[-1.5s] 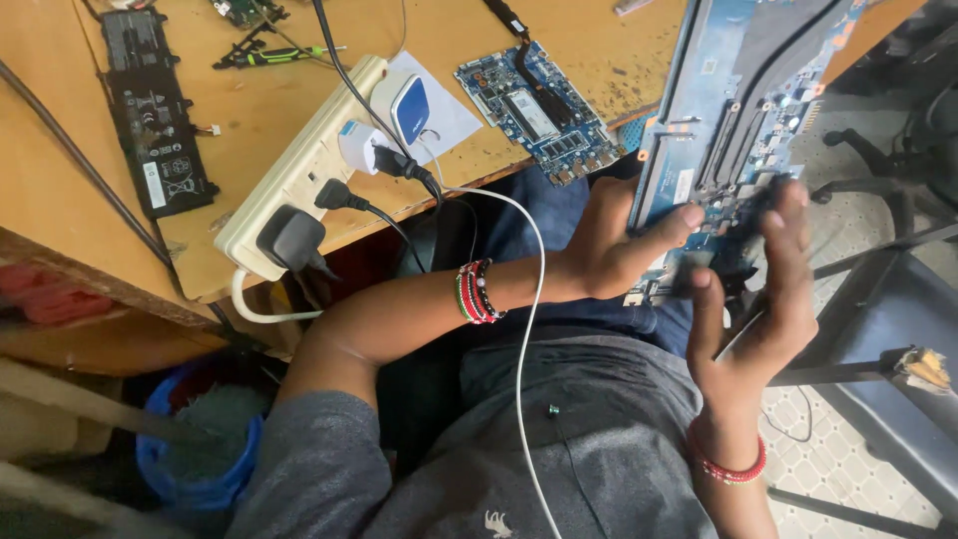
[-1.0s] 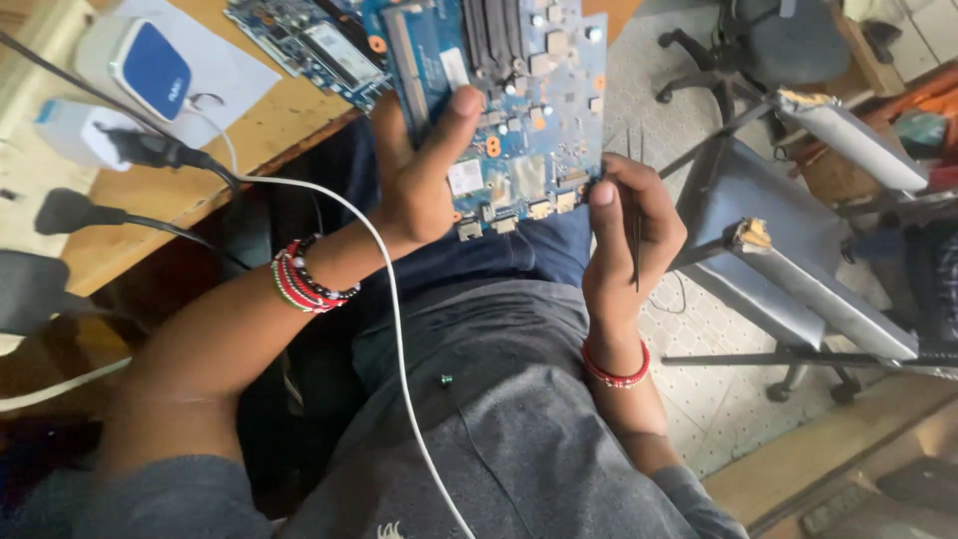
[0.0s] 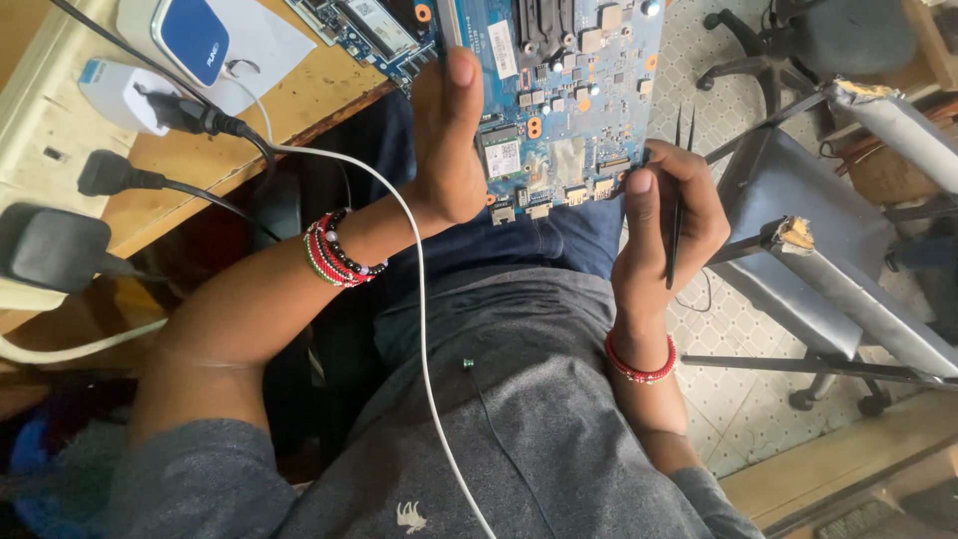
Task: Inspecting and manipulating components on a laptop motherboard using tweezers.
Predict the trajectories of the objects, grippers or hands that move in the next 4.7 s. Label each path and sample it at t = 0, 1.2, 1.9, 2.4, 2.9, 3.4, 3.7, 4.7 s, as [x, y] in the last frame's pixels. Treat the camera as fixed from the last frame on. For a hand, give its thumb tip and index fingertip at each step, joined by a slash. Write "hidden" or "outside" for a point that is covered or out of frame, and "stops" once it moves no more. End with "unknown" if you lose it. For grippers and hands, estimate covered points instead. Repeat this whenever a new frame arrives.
large blue laptop motherboard with black heat pipe: [551, 52] [560, 82] [566, 107] [573, 111] [576, 94] [580, 98] stops
black tweezers: [677, 202] [733, 214] [687, 233] [694, 234] [682, 233] [667, 229] stops
left hand: [470, 80]/[486, 87] [525, 132]/[524, 138] [527, 160]/[525, 161] [530, 168]/[537, 161] [534, 135]/[535, 139] [539, 139]/[543, 131] [539, 147]/[548, 140] [535, 158]/[557, 147]
right hand: [647, 170]/[643, 156] [733, 226]/[783, 154] [681, 252]/[716, 226] [690, 252]/[720, 222] [665, 237]/[693, 231] [647, 219]/[657, 222] [649, 219]/[658, 220] [661, 229]/[686, 224]

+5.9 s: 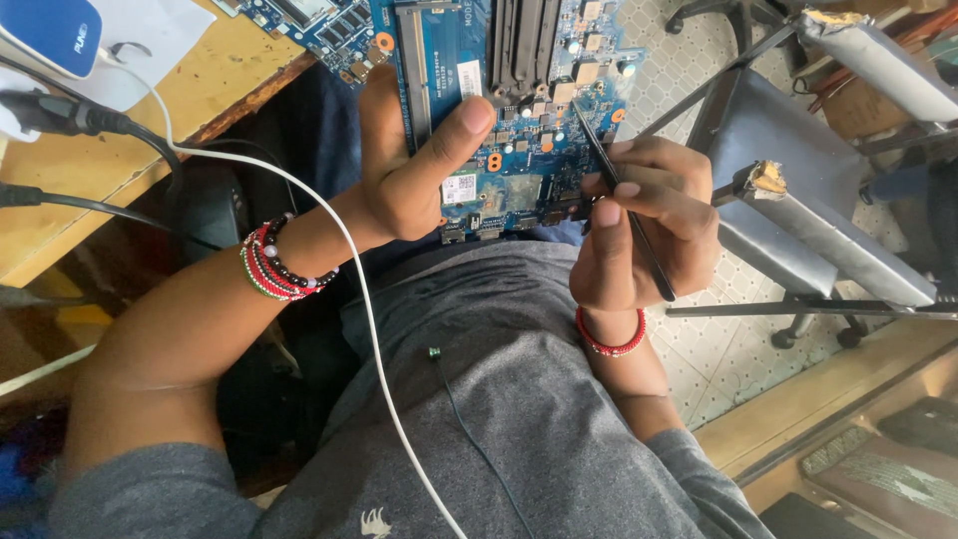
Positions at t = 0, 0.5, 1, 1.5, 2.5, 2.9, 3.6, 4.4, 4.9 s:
large blue laptop motherboard with black heat pipe: [515, 63] [507, 92] [506, 92] [514, 73] [512, 59] outside [574, 48] [585, 82] [523, 20]
black tweezers: [623, 202] [635, 242] [629, 238] [623, 212] [613, 207] [597, 181] [719, 206] [704, 218] [699, 179]
left hand: [476, 136]/[502, 114] [457, 144]/[466, 131] [466, 137]/[464, 148] [470, 117]/[468, 121] [472, 130]/[485, 104] [449, 97]/[464, 104] [512, 152]/[497, 170] [525, 165]/[504, 183] [498, 83]/[505, 106]
right hand: [610, 200]/[634, 193] [627, 247]/[654, 239] [622, 241]/[647, 238] [615, 211]/[639, 210] [603, 193]/[619, 189] [586, 167]/[605, 163] [687, 213]/[716, 170] [666, 174]/[690, 170] [652, 158]/[684, 114]

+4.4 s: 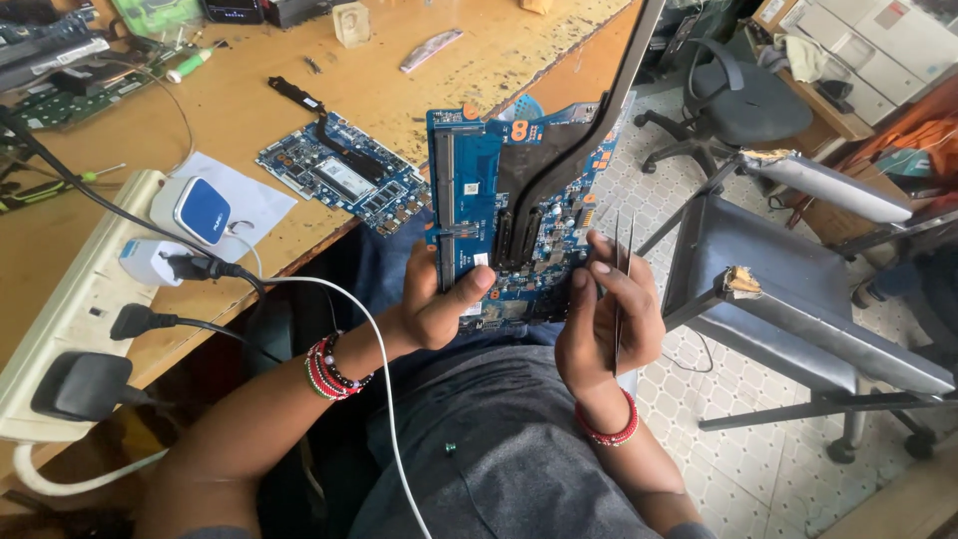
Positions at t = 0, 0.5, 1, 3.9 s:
large blue laptop motherboard with black heat pipe: [521, 217] [450, 199] [402, 218] [160, 185]
black tweezers: [620, 296] [609, 270] [617, 262] hidden
left hand: [487, 272]/[478, 287] [468, 223]/[478, 236] [479, 209]/[494, 201] [512, 334]/[528, 324]
right hand: [589, 270]/[599, 265] [576, 259]/[587, 230] [585, 232]/[569, 213] outside

